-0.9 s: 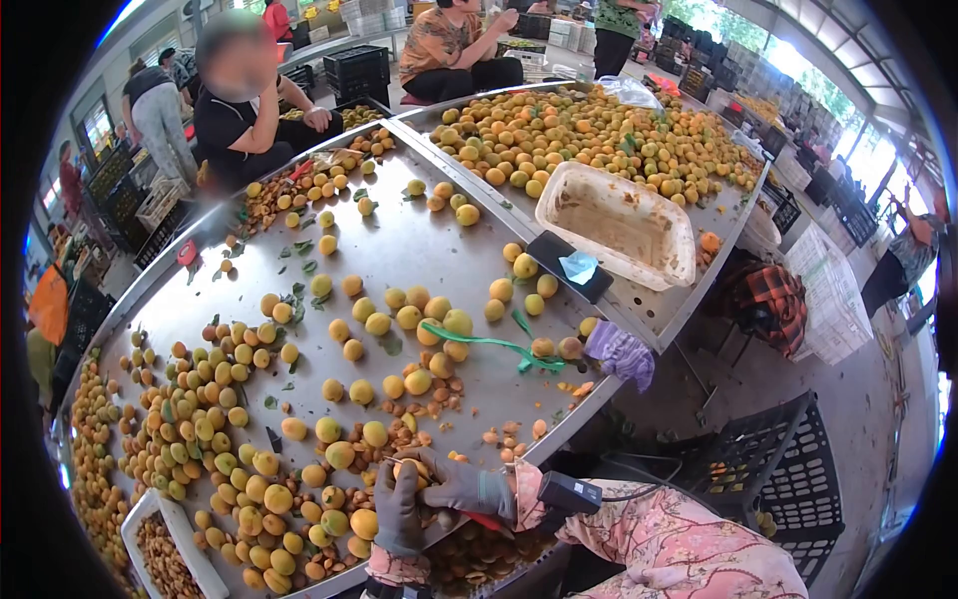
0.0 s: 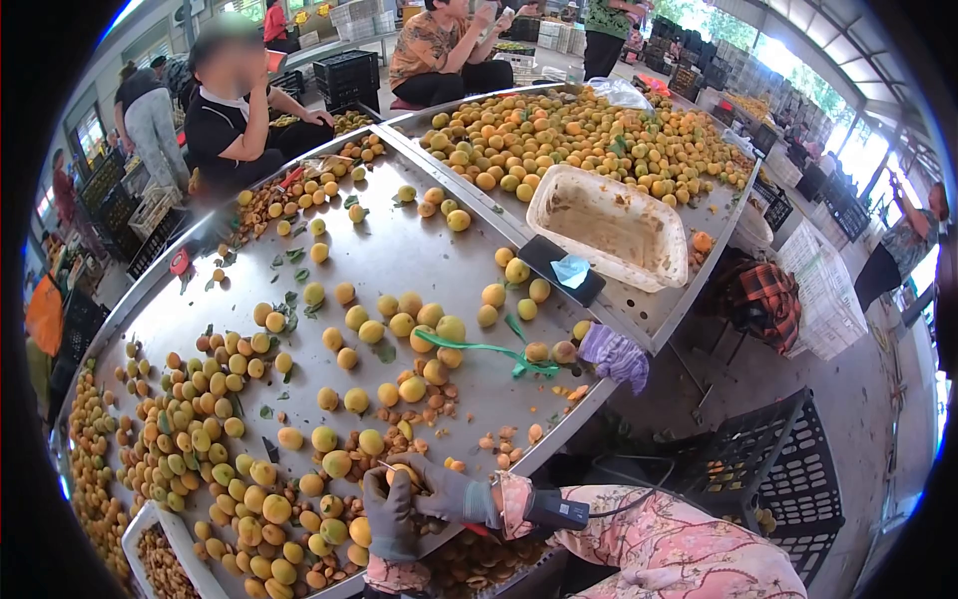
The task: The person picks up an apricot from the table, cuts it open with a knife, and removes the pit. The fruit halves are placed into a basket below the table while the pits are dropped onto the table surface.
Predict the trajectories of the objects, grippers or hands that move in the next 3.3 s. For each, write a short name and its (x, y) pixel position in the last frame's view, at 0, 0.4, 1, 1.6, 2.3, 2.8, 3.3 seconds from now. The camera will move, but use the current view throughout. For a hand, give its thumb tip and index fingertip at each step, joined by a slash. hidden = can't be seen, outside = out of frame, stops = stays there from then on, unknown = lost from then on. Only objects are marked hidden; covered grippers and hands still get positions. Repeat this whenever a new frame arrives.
red-handled knife: (434, 499) (416, 492) (429, 495) (423, 494) (423, 492) (429, 478) (454, 559)
orange apricot: (401, 478) (384, 476) (405, 480) (405, 481) (401, 481) (368, 482) (334, 478)
apricot half: hidden hidden hidden hidden hidden (414, 457) (428, 559)
left hand: (397, 471)/(396, 472) (383, 475)/(380, 472) (401, 483)/(396, 470) (406, 489)/(400, 463) (396, 484)/(395, 464) (351, 481)/(366, 459) (308, 470)/(331, 457)
right hand: (410, 501)/(391, 464) (405, 512)/(389, 456) (408, 509)/(384, 473) (410, 506)/(391, 466) (406, 503)/(392, 466) (411, 482)/(400, 445) (458, 567)/(407, 539)

